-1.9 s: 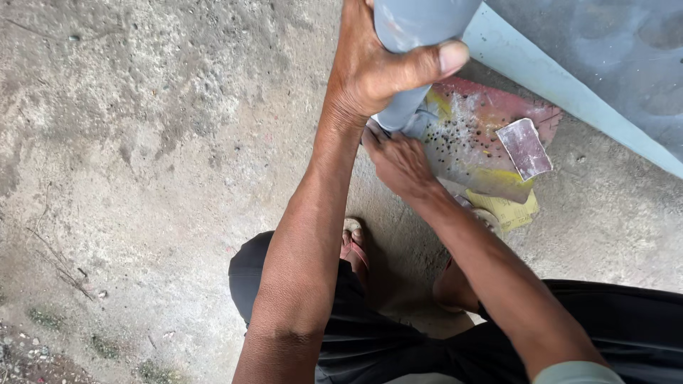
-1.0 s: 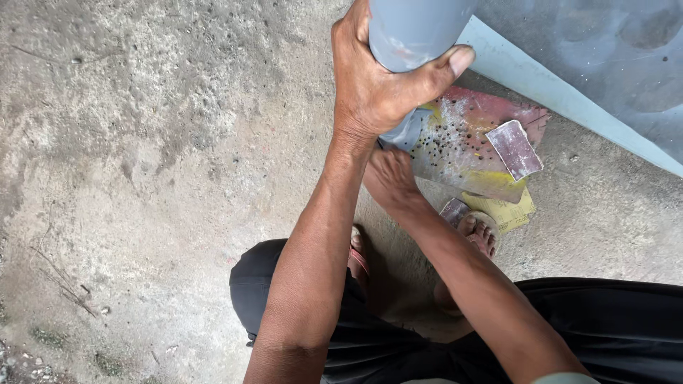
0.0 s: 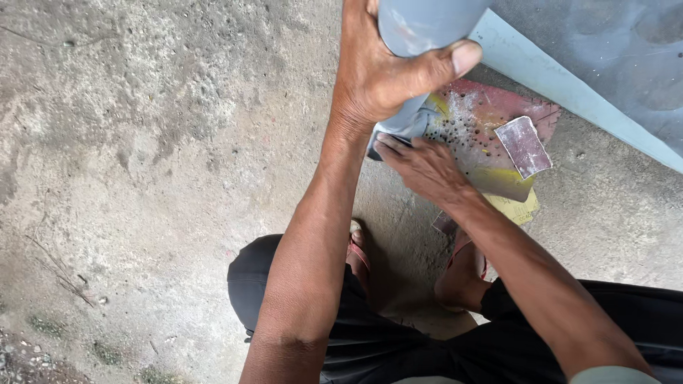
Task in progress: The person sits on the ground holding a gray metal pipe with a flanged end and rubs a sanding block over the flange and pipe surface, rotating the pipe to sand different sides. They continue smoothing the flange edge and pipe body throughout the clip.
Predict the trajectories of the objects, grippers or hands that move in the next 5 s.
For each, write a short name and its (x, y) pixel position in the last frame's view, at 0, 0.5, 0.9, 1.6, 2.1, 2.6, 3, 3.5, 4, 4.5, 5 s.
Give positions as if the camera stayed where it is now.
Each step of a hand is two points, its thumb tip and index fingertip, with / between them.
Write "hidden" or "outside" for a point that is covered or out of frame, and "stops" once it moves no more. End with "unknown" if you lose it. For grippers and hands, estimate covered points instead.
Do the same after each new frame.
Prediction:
gray metal pipe with flanged ends: (423, 29) (438, 21) (449, 31) (437, 41) (417, 34) (418, 32) (419, 37) (419, 20) (446, 2) outside (436, 24)
dark gray sanding block: (384, 145) (381, 131) hidden hidden (401, 146) (425, 140) (440, 120) (418, 147) (447, 116) (429, 123) (424, 136)
left hand: (462, 73)/outside (487, 52)/outside (516, 48)/outside (503, 38)/outside (492, 20)/outside (492, 17)/outside (489, 21)/outside (500, 3)/outside (523, 10)/outside (506, 25)/outside (497, 39)/outside
right hand: (403, 157)/(385, 147) (381, 148)/(380, 150) (371, 157)/(379, 171) (377, 152)/(382, 156) (407, 161)/(395, 155) (437, 154)/(411, 132) (439, 145)/(415, 126) (438, 150)/(408, 135) (447, 139)/(424, 117) (442, 134)/(419, 119) (439, 153)/(414, 135)

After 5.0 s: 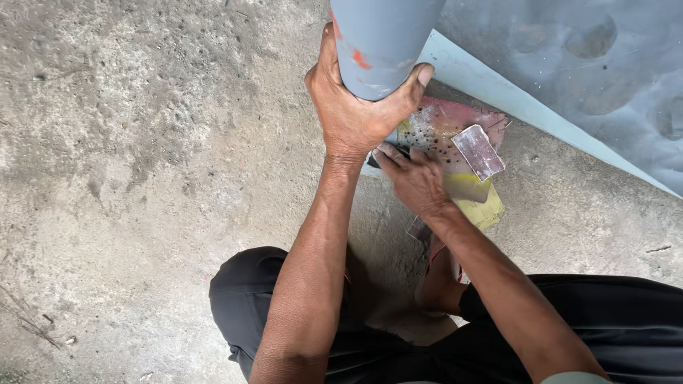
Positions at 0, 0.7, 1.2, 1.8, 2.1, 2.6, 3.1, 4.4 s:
gray metal pipe with flanged ends: (378, 64) (380, 68) (376, 73) (374, 75) (374, 78) (369, 73) (370, 76) (354, 72)
dark gray sanding block: (391, 155) (398, 148) (401, 153) (400, 157) (404, 150) (407, 141) stops
left hand: (425, 73)/(376, 24) (433, 68)/(378, 32) (433, 60)/(367, 44) (432, 59)/(361, 46) (433, 63)/(362, 49) (428, 62)/(362, 44) (431, 58)/(359, 48) (418, 72)/(358, 55)
right hand: (405, 169)/(382, 155) (409, 160)/(387, 146) (406, 160)/(384, 148) (407, 164)/(387, 152) (411, 165)/(384, 151) (412, 156)/(386, 144) (409, 165)/(388, 153) (396, 156)/(391, 150)

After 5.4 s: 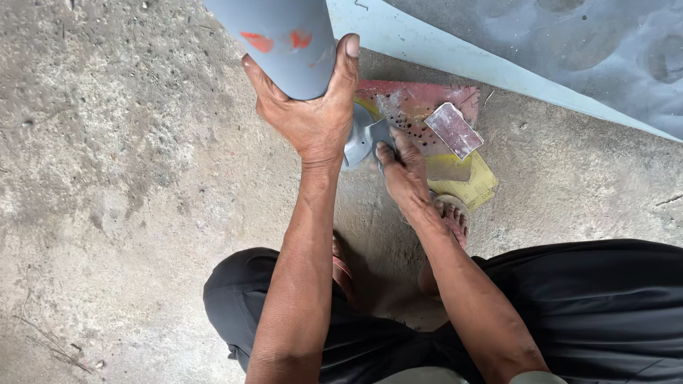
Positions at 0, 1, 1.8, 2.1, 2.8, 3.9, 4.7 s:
gray metal pipe with flanged ends: (293, 59) (169, 21) (138, 58) (152, 59) (164, 66) (201, 57) (249, 30)
dark gray sanding block: (381, 139) (359, 99) (353, 102) (356, 115) (395, 134) (388, 129) (367, 107)
left hand: (353, 44)/(281, 35) outside (185, 31)/(162, 38) (203, 35)/(161, 38) (208, 41)/(175, 47) (255, 40)/(210, 37) (295, 26)/(232, 15)
right hand: (376, 148)/(375, 131) (353, 106)/(348, 81) (346, 105)/(341, 79) (356, 112)/(352, 84) (398, 136)/(401, 118) (388, 131)/(389, 131) (367, 126)/(367, 92)

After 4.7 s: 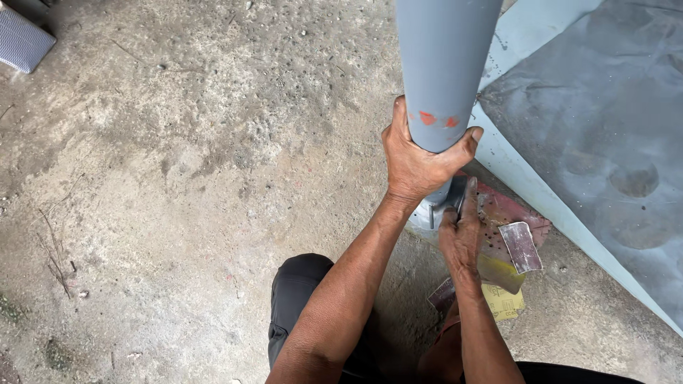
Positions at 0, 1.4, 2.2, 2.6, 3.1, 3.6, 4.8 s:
gray metal pipe with flanged ends: (440, 117) (468, 118) (378, 109) (389, 122) (374, 118) (368, 111) (371, 109)
dark gray sanding block: (458, 197) (449, 198) (445, 195) (442, 198) (447, 181) (452, 188) (431, 250)
left hand: (477, 132)/(433, 103) (497, 137)/(454, 99) (423, 117)/(389, 103) (442, 133)/(427, 123) (418, 125)/(368, 103) (414, 117)/(355, 93) (417, 113)/(383, 96)
right hand: (451, 212)/(463, 187) (445, 200)/(457, 180) (447, 205)/(452, 190) (446, 211)/(452, 185) (442, 205)/(446, 184) (450, 201)/(458, 182) (445, 245)/(452, 227)

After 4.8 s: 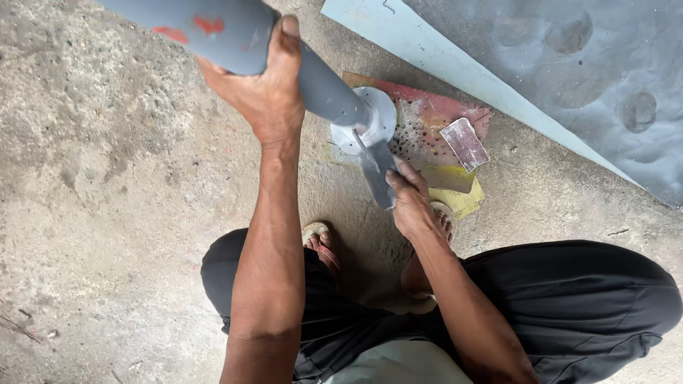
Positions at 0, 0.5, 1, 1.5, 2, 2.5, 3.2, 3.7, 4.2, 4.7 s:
gray metal pipe with flanged ends: (229, 34) (184, 41) (221, 38) (190, 84) (226, 210) (288, 225) (303, 228) stops
dark gray sanding block: (380, 175) (413, 167) (424, 178) (430, 166) (456, 136) (427, 113) (464, 125) (415, 120) (404, 134) (391, 138)
left hand: (289, 22)/(241, 11) (248, 35)/(196, 21) (268, 30)/(172, 17) (251, 75)/(195, 66) (231, 188)/(239, 182) (281, 208)/(300, 199) (357, 187)/(333, 177) stops
right hand: (391, 166)/(394, 144) (437, 167)/(405, 151) (429, 175)/(419, 155) (425, 158)/(419, 149) (438, 138)/(444, 125) (408, 118)/(408, 95) (440, 134)/(449, 99) (403, 139)/(390, 118) (401, 148)/(382, 128) (399, 144)/(379, 126)

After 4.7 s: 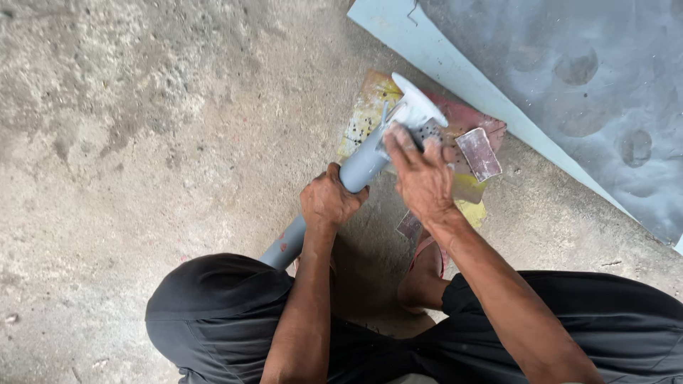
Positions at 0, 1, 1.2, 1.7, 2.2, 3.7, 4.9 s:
dark gray sanding block: (408, 141) (411, 119) (414, 118) (402, 155) (411, 140) (416, 155) (411, 143)
right hand: (414, 148)/(398, 127) (409, 132)/(413, 104) (410, 133)/(415, 109) (410, 164)/(395, 136) (413, 160)/(398, 133) (408, 170)/(424, 132) (401, 146)/(401, 129)

